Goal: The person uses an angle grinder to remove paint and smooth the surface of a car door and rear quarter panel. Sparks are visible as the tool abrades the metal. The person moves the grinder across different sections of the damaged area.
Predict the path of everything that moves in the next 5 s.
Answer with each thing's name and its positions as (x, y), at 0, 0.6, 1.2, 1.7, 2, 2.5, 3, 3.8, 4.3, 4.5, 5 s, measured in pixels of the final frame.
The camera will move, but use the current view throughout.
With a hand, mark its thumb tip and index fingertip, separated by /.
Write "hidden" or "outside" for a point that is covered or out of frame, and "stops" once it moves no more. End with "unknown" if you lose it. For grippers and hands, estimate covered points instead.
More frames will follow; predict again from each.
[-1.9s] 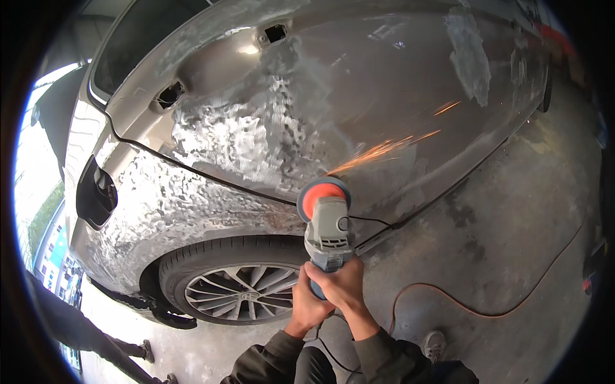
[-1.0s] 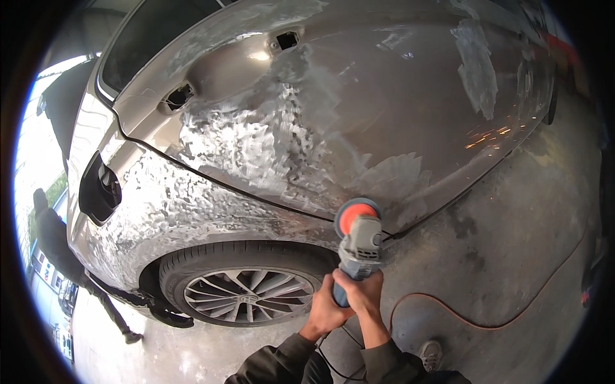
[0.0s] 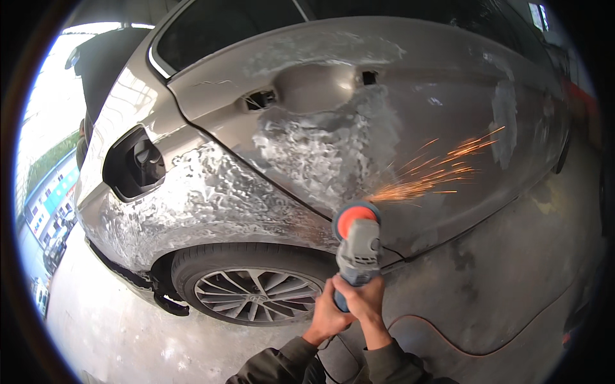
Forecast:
angle grinder with orange disc: (358, 249) (344, 230) (316, 183) (381, 216) (394, 243) (431, 289) (441, 299) (412, 286) (379, 294) (389, 291) (367, 287)
left hand: (361, 311)/(341, 280) (363, 296)/(336, 267) (359, 259)/(325, 232) (390, 289)/(363, 258) (404, 302)/(380, 274) (421, 345)/(409, 311) (430, 345)/(417, 321) (411, 330)/(390, 307) (384, 334)/(360, 312) (390, 332)/(367, 310) (379, 329)/(354, 318)
right hand: (336, 277)/(344, 272) (319, 260)/(333, 254) (302, 222)/(319, 224) (359, 247)/(366, 245) (380, 265)/(390, 258) (413, 308)/(417, 303) (426, 316)/(425, 312) (397, 305)/(398, 299) (366, 311)/(366, 307) (374, 308)/(374, 303) (358, 309)/(357, 306)

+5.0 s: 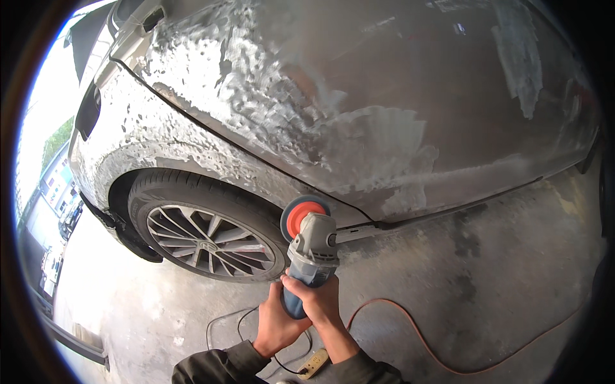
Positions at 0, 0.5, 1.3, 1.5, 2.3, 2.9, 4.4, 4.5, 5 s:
angle grinder with orange disc: (310, 251) (309, 244) (307, 249) (306, 248) (396, 256) (361, 226) (374, 232) (384, 243) (393, 270)
left hand: (317, 312)/(289, 288) (319, 308)/(288, 280) (318, 313)/(286, 285) (317, 312)/(286, 284) (380, 316)/(366, 284) (362, 290)/(340, 256) (373, 296)/(352, 260) (376, 303)/(357, 266) (380, 320)/(365, 291)
right hand: (287, 277)/(291, 273) (285, 272)/(288, 259) (284, 277)/(289, 271) (281, 277)/(287, 272) (372, 281)/(382, 264) (333, 255)/(342, 243) (350, 257)/(356, 252) (357, 263)/(363, 259) (371, 284)/(373, 280)

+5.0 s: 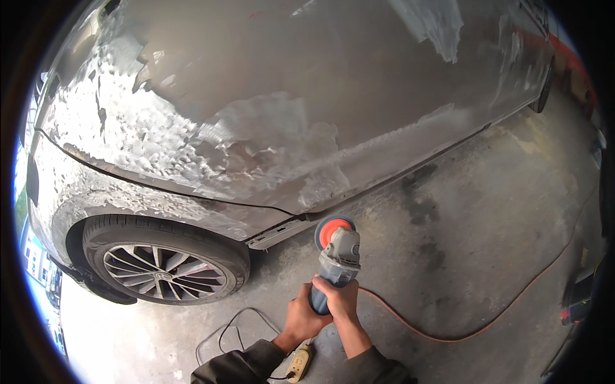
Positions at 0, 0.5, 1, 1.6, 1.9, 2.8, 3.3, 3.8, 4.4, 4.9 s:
angle grinder with orange disc: (337, 259) (309, 245) (324, 234) (306, 243) (335, 231) (352, 223) (347, 227) (314, 248) (305, 247) (320, 259)
left hand: (338, 313)/(314, 286) (323, 298)/(296, 274) (328, 291)/(303, 268) (320, 296)/(292, 272) (333, 287)/(308, 259) (345, 277)/(321, 246) (342, 280)/(316, 248) (322, 297)/(292, 267) (311, 299)/(282, 272) (319, 308)/(293, 279)
right hand: (316, 279)/(319, 274) (291, 263)/(297, 262) (301, 255)/(307, 254) (289, 265)/(294, 261) (311, 251)/(312, 249) (331, 243)/(329, 237) (327, 247)/(325, 239) (297, 266)/(296, 260) (285, 270)/(285, 265) (299, 278)/(299, 271)

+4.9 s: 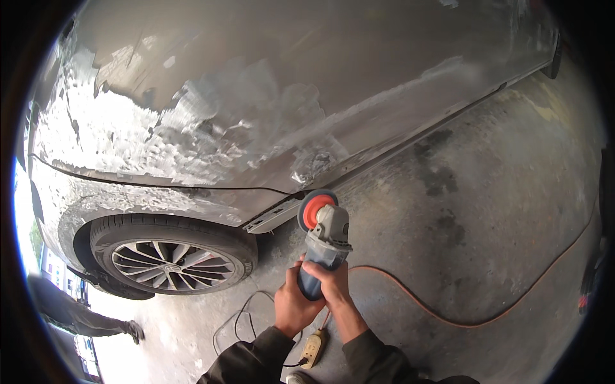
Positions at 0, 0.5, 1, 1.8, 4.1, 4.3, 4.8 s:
angle grinder with orange disc: (325, 240) (282, 253) (294, 265) (283, 239) (331, 212) (340, 206) (330, 214)
left hand: (325, 294)/(297, 263) (294, 306)/(259, 276) (298, 320)/(264, 285) (287, 297)/(254, 265) (323, 269)/(301, 228) (327, 267)/(305, 227) (322, 272)/(298, 232)
right hand: (302, 262)/(303, 254) (261, 278)/(262, 271) (269, 291)/(270, 280) (260, 260)/(260, 254) (313, 226)/(311, 222) (319, 223)/(315, 218) (311, 228)/(309, 224)

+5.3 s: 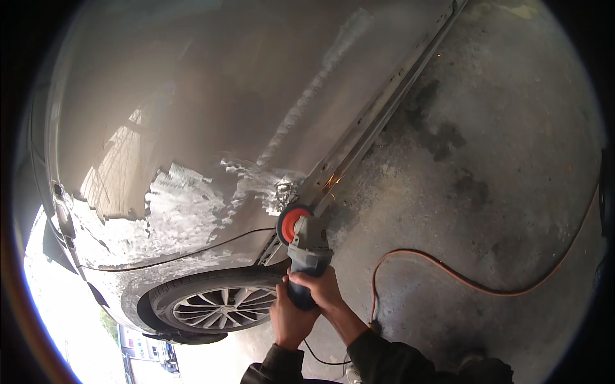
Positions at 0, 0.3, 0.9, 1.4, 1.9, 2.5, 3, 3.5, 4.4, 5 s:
angle grinder with orange disc: (307, 250) (302, 254) (294, 259) (296, 248) (301, 236) (299, 264) (294, 248) (300, 242) (316, 226) (365, 229)
left hand: (322, 302)/(289, 278) (322, 304)/(289, 284) (319, 307)/(288, 291) (323, 300)/(296, 283) (323, 293)/(295, 275) (320, 311)/(282, 291) (302, 302)/(273, 276) (307, 296)/(275, 266) (326, 282)/(292, 250) (381, 284)/(356, 262)
right hand: (291, 275)/(291, 268) (287, 280)/(288, 275) (279, 285)/(286, 278) (282, 278)/(294, 271) (282, 267)/(295, 265) (284, 294)/(284, 281) (278, 276)/(275, 265) (284, 267)/(282, 258) (298, 250)/(297, 241) (344, 262)/(355, 248)

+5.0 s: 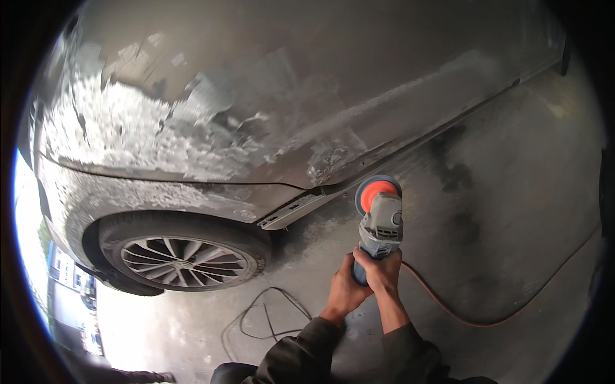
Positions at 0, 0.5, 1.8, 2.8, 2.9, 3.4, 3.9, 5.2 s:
angle grinder with orange disc: (381, 225) (378, 210) (375, 206) (386, 199) (381, 204) (387, 200) (385, 203) (389, 198)
left hand: (380, 283)/(357, 255) (390, 259)/(373, 235) (395, 249)/(388, 224) (403, 247)/(396, 221) (400, 251)/(392, 223) (400, 247)/(391, 223) stops
right hand: (353, 250)/(364, 240) (354, 243)/(370, 225) (356, 238)/(376, 210) (366, 235)/(388, 207) stops

